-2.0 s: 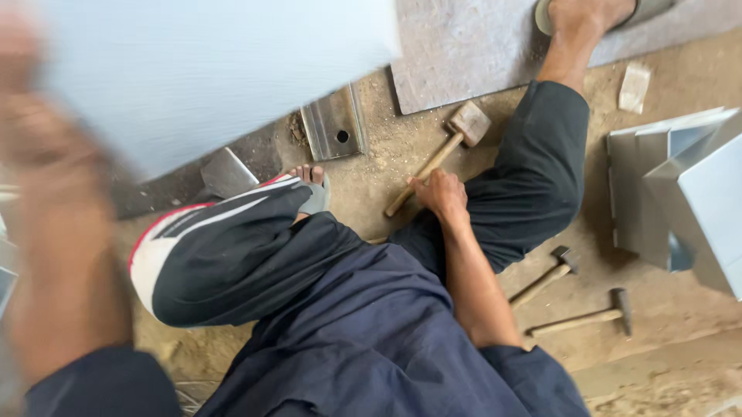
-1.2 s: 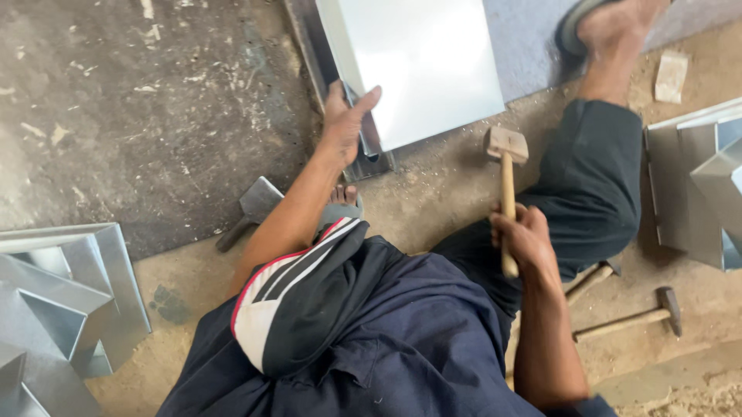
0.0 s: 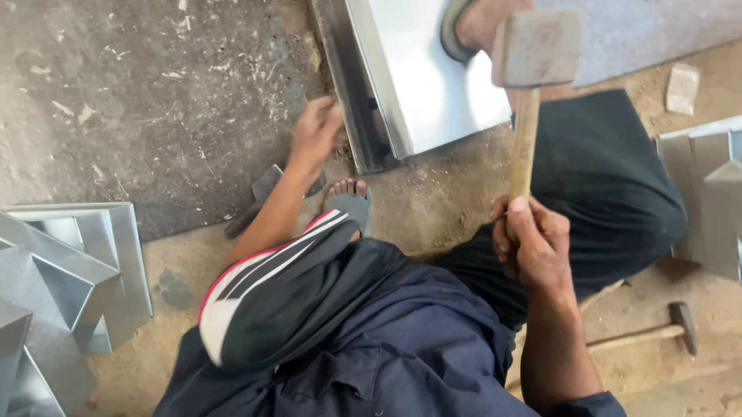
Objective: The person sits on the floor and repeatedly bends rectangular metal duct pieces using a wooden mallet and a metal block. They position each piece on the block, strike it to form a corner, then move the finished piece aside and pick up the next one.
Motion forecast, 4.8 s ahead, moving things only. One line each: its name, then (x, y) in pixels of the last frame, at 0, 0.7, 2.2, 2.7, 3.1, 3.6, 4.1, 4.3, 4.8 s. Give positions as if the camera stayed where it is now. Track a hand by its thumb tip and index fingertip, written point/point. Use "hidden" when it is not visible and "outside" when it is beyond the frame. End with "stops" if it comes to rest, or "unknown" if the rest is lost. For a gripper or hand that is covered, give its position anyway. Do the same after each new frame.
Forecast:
wooden mallet: (529, 110) (466, 119) (452, 162) (440, 85) (419, 33) outside (412, 36) (418, 66) (437, 111)
dark metal block with handle: (265, 188) (276, 199) (374, 128) (361, 78) (353, 39) (349, 21) (355, 49) (358, 59) (369, 95)
left hand: (342, 110)/(333, 100) (277, 214)/(269, 164) (378, 106)/(358, 94) (362, 52)/(344, 49) (351, 11)/(335, 9) outside (353, 28)/(339, 25) (357, 43)/(343, 39) (369, 81)/(354, 73)
right hand: (517, 201)/(496, 218) (470, 172)/(454, 197) (461, 217)/(453, 235) (448, 152)/(444, 181) (436, 104)/(436, 138) (429, 71)/(429, 106) (431, 105)/(434, 139) (439, 134)/(441, 164) (450, 175)/(450, 202)

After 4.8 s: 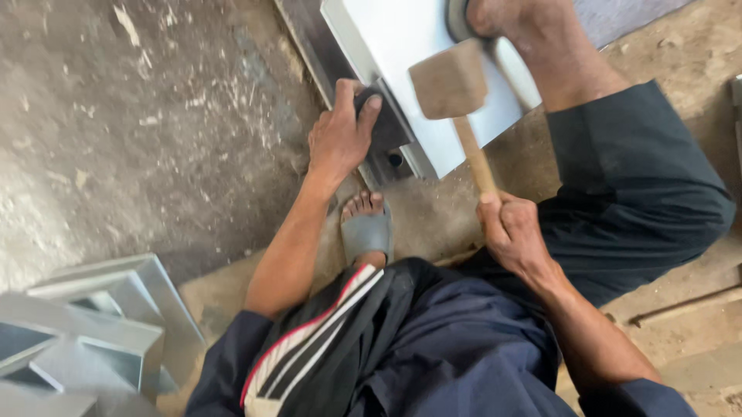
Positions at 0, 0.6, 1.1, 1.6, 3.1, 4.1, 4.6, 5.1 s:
wooden mallet: (461, 120) (465, 177) (475, 180) (609, 219) (482, 199) (482, 199) (474, 185) (544, 219)
dark metal block with handle: (380, 120) (401, 156) (408, 165) (359, 162) (295, 198) stops
square sheet-metal box: (427, 64) (427, 64) (427, 64) (427, 64) (444, 59) (482, 23) (452, 28) (444, 55)
left hand: (377, 99)/(358, 88) (397, 138)/(378, 125) (407, 149)/(385, 134) (357, 152)/(336, 140) (384, 90)/(354, 80) (389, 84)/(315, 38) (395, 78)/(365, 56) (401, 73)/(350, 51)
right hand: (485, 197)/(488, 222) (501, 232)/(503, 249) (505, 244)/(504, 257) (575, 287)/(568, 314) (508, 201)/(533, 213) (496, 65)/(475, 71) (461, 212)/(472, 208) (514, 262)/(519, 250)

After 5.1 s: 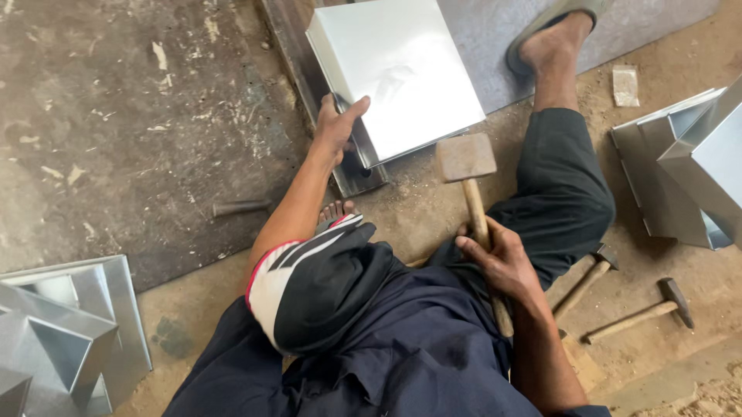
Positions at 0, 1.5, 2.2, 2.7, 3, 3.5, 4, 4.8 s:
wooden mallet: (474, 199) (423, 171) (413, 175) (391, 109) (389, 71) (382, 37) (378, 45) (405, 159)
dark metal block with handle: (255, 205) (325, 174) (354, 136) (330, 86) (318, 60) (311, 45) (317, 56) (350, 115)
square sheet-metal box: (397, 76) (391, 93) stops
left hand: (369, 98)/(332, 91) (325, 174)/(311, 162) (357, 135)/(341, 123) (333, 84)/(316, 73) (320, 59)/(305, 48) (314, 42)/(301, 34) (319, 57)/(307, 45) (350, 125)/(338, 109)
right hand: (456, 241)/(460, 233) (449, 224)/(445, 243) (442, 226)/(443, 251) (420, 165)/(422, 193) (407, 137)/(412, 166) (394, 101)/(402, 137) (396, 110)/(406, 144) (434, 206)/(442, 232)

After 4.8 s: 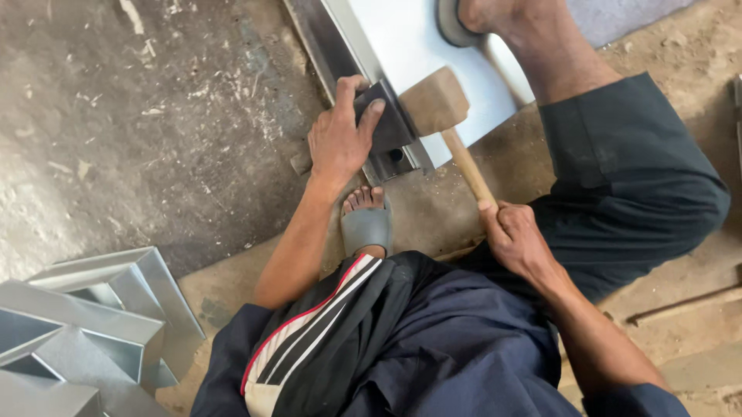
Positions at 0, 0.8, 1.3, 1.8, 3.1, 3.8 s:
wooden mallet: (450, 137) (479, 173) (510, 212) (468, 216) stops
dark metal block with handle: (383, 119) (411, 156) (311, 199) (254, 268) stops
square sheet-metal box: (431, 58) (431, 58) (431, 58) (442, 55) (625, 102) outside
left hand: (380, 103)/(362, 80) (404, 135)/(384, 115) (306, 173)/(287, 159) (408, 67)/(386, 56) (501, 177)/(523, 160) (498, 232)/(548, 203)
right hand: (486, 203)/(493, 229) (495, 238)/(499, 257) (511, 284)/(528, 305) (507, 269)/(530, 275) outside/(709, 186) outside

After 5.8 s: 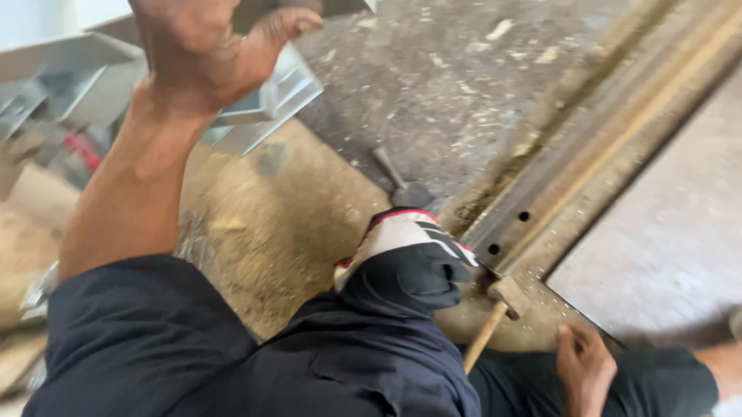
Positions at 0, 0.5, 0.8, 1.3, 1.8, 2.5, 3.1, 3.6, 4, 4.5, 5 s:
wooden mallet: (494, 317) (494, 317) (494, 317) (494, 317) (517, 359) outside (593, 351) (576, 326) (547, 317) (545, 304) (586, 253)
dark metal block with handle: (408, 193) (408, 193) (408, 193) (408, 193) (408, 193) (408, 193) (435, 211) (450, 210) (568, 235) (598, 221) (626, 183)
square sheet-metal box: hidden (697, 226) (633, 261) (623, 226) (624, 237) (629, 254) (621, 244) stops
right hand: (562, 324)/(570, 324) (586, 326)/(574, 302) (606, 356)/(610, 343) (650, 312)/(653, 325) (485, 367)/(491, 375) outside (512, 389)/(499, 400) (517, 367)/(490, 371) (503, 369)/(479, 372) (508, 364)/(483, 371) (543, 313)/(517, 326)

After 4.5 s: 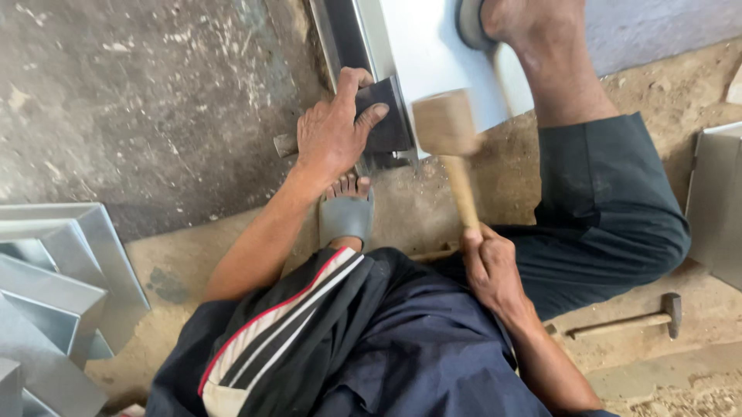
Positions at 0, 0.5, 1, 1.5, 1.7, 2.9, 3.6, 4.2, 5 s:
wooden mallet: (453, 160) (436, 80) outside outside outside (472, 171) (458, 248) stops
dark metal block with handle: (381, 117) (357, 47) outside outside outside (384, 142) hidden hidden hidden
square sheet-metal box: (450, 56) (450, 56) (450, 56) (450, 56) (450, 56) (450, 56) (450, 49) (471, 70) (568, 84)
left hand: (385, 107)/(364, 81) (367, 33)/(346, 8) outside outside outside (371, 123)/(357, 101) (391, 60)/(376, 51) (437, 51)/(406, 33) (367, 67)/outside
right hand: (478, 229)/(468, 252) (460, 165)/(455, 194) (451, 88)/(450, 129) (444, 51)/(445, 95) (447, 58)/(453, 100) (480, 239)/(484, 262) (478, 231)/(496, 235) (581, 322)/(583, 310) (580, 137)/(566, 104)

